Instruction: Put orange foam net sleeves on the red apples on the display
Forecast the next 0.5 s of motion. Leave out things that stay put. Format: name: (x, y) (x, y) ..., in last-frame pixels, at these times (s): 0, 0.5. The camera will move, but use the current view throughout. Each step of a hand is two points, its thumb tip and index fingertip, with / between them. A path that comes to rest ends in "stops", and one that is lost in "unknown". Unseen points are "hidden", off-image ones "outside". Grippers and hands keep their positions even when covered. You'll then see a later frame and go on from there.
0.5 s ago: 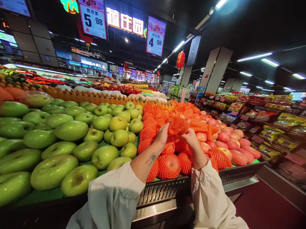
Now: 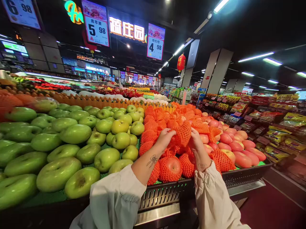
orange foam net sleeve: (181, 132) (171, 125)
left hand: (177, 133)/(175, 133) (165, 124)/(159, 123)

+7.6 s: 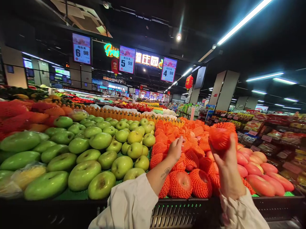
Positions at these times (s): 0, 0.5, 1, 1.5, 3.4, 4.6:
orange foam net sleeve: (223, 131) (248, 157) (269, 179) (251, 177) (246, 180) (246, 180)
red apple: (220, 141) (247, 164) (269, 183) (253, 180) (246, 180) (246, 180)
bare red apple: hidden hidden hidden hidden (266, 181) (254, 157)

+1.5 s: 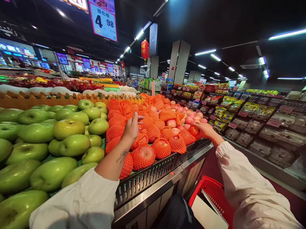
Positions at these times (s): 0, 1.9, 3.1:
bare red apple: hidden (201, 130) (196, 117)
left hand: (137, 109)/(145, 119) (138, 110)/(147, 120) (144, 113)/(147, 120)
right hand: (195, 136)/(190, 126) (201, 134)/(198, 128) (191, 122)/(199, 110)

